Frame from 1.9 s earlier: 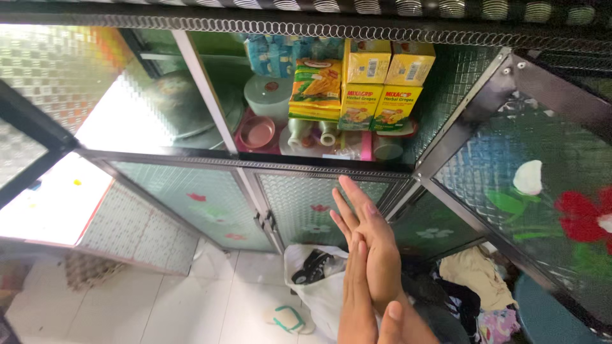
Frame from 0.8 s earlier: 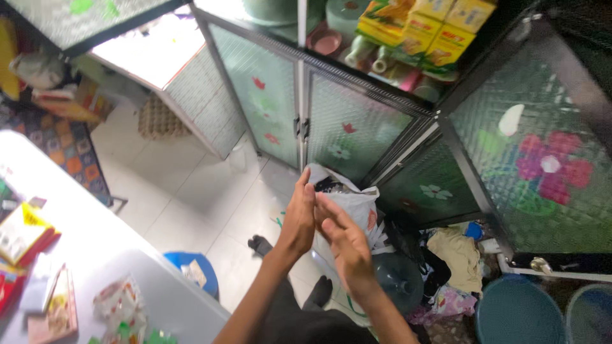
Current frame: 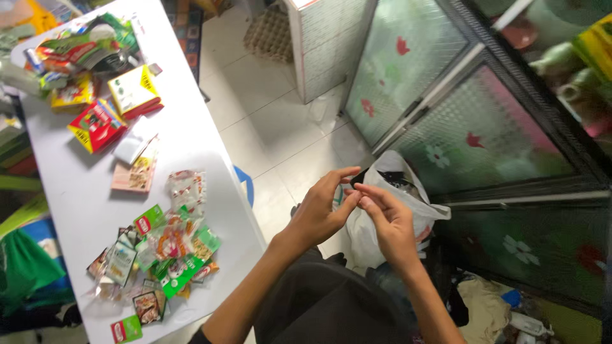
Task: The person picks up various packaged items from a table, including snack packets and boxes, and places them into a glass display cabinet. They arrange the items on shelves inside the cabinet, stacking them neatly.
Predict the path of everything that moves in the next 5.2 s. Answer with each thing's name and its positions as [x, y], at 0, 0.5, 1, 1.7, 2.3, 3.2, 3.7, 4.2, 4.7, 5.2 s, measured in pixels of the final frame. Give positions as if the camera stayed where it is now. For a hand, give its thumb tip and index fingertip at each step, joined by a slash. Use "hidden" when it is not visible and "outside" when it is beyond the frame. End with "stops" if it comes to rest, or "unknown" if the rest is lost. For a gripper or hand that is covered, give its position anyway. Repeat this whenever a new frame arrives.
yellow Sasa flour packet: [204, 271] [204, 271] [204, 271] [204, 271] [204, 271] [204, 271] [204, 271] [204, 271] [217, 213] [204, 200]
green peanut snack packet: [188, 264] [188, 264] [188, 264] [188, 264] [188, 264] [188, 264] [188, 264] [188, 264] [188, 264] [215, 187]
left hand: [357, 197]/[356, 170] [315, 183]/[316, 168] [298, 160]/[300, 151] [272, 135]/[274, 130] [258, 128]/[257, 127] [265, 182]/[263, 181] [249, 210]/[250, 209] [251, 213]/[251, 213] [252, 215]/[249, 212] [245, 212]/[231, 201]
right hand: [365, 201]/[356, 187] [340, 185]/[331, 178] [318, 156]/[310, 153] [293, 133]/[287, 134] [277, 122]/[274, 127] [281, 164]/[277, 171] [271, 201]/[270, 204] [261, 213]/[262, 206] [256, 207]/[255, 207] [252, 200]/[250, 202]

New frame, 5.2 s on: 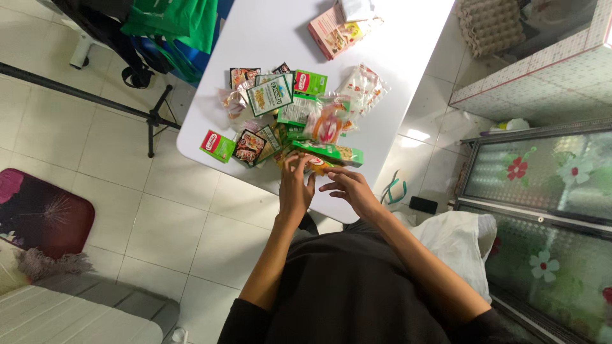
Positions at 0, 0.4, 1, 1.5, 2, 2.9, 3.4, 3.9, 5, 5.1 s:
yellow Sasa flour packet: [310, 162] [326, 163] [343, 164] [350, 170] [347, 189] [340, 239] [359, 267] [377, 321] outside outside
green peanut snack packet: [326, 151] [333, 153] [313, 198] stops
left hand: [314, 175]/[311, 156] [316, 170]/[314, 159] [319, 164]/[314, 160] [318, 168]/[319, 168] [303, 168]/[301, 181] [323, 207]/[315, 188] [329, 200]/[334, 207] [334, 240]/[331, 219] [415, 257]/[423, 267] [430, 266]/[435, 266]
right hand: [333, 174]/[324, 170] [345, 172]/[335, 168] [349, 178]/[346, 172] [353, 165]/[352, 161] [357, 167]/[355, 163] [356, 191]/[347, 191] [353, 229]/[352, 223] [347, 245]/[347, 237] [427, 318]/[447, 305] [448, 325]/[456, 311]

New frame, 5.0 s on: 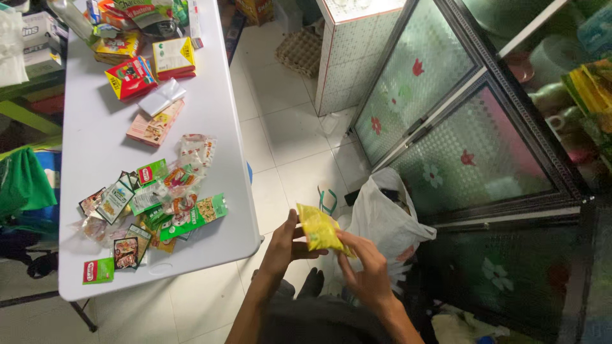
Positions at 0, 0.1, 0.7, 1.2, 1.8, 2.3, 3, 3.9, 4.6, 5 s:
yellow Sasa flour packet: [321, 230] [338, 223] [364, 241] [380, 239] [380, 199] [386, 185] [389, 181] [427, 201] [448, 227] [442, 229]
left hand: [291, 214]/[316, 223] [303, 213]/[323, 217] [352, 237]/[353, 241] [372, 237]/[373, 234] [383, 184]/[386, 189] [392, 171]/[396, 177] [402, 160]/[396, 174] [433, 175]/[435, 186] [432, 229]/[433, 218] [428, 231]/[431, 219]
right hand: [338, 254]/[339, 235] [352, 250]/[353, 237] [382, 257]/[371, 251] [403, 239]/[386, 234] [399, 201]/[388, 195] [412, 189]/[399, 184] [415, 188]/[403, 183] [430, 212]/[435, 205] [469, 245]/[456, 231] [464, 244]/[448, 233]

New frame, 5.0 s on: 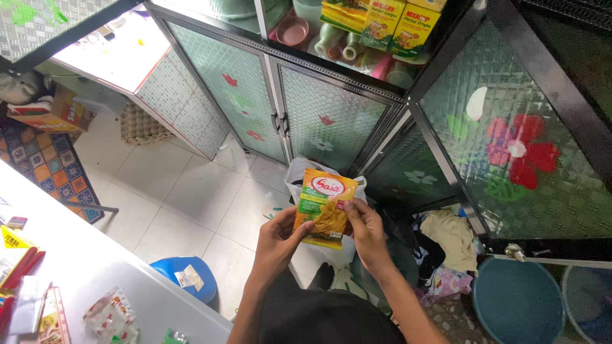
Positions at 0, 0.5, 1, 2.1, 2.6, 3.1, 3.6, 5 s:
yellow Sasa flour packet: [324, 208] [307, 169] [305, 113] [312, 54] [323, 51] [325, 17] [330, 4] [331, 14]
left hand: [311, 226]/[310, 208] [294, 183]/[293, 167] [291, 121]/[287, 105] [299, 80]/[300, 64] [310, 75]/[310, 58] [315, 46]/[313, 18] [317, 26]/outside [317, 29]/[322, 12]
right hand: [348, 205]/[335, 202] [322, 192]/[330, 167] [315, 138]/[327, 117] [316, 81]/[335, 56] [325, 82]/[346, 52] [325, 52]/[348, 14] [332, 36]/outside [329, 37]/[332, 29]

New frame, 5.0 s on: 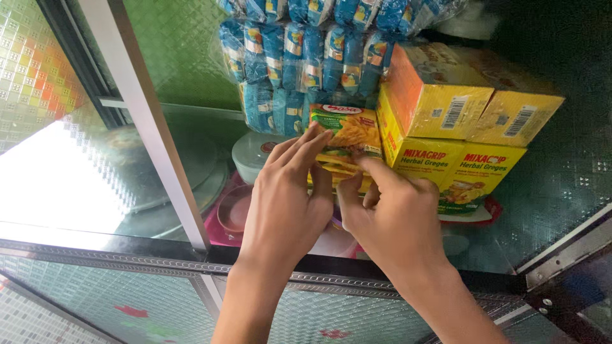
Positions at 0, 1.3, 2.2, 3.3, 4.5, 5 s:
yellow Sasa flour packet: [345, 131] [314, 138] [332, 137] [349, 136] [346, 137] [339, 136]
left hand: [320, 167]/[325, 132] [288, 148]/[286, 161] [288, 154]/[276, 150] [345, 144]/[352, 118] [340, 140]/[342, 126] [307, 117]/[309, 123]
right hand: [350, 177]/[352, 160] [307, 101]/[313, 111] [312, 204]/[314, 159] [309, 213]/[335, 169] [311, 216]/[342, 162] [316, 214]/[343, 168]

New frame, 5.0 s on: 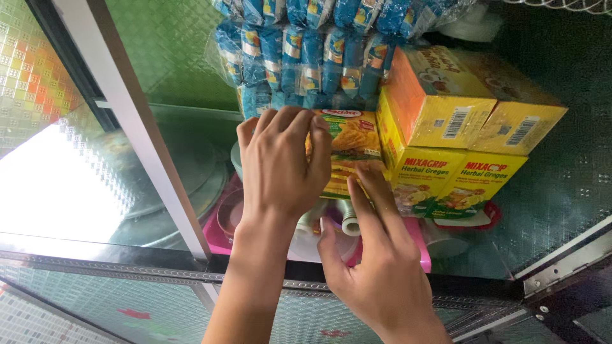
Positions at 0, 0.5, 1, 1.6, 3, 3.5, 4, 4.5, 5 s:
yellow Sasa flour packet: [346, 136] [354, 120] [354, 120] [354, 120] [354, 120] [354, 120] [354, 120] hidden hidden
left hand: [316, 123]/[318, 128] [335, 201]/[332, 177] [328, 216]/[327, 189] [354, 319]/[321, 243] unknown
right hand: [328, 226]/[355, 177] [331, 230]/[347, 180] [327, 231]/[341, 183] [334, 297]/[334, 235] unknown

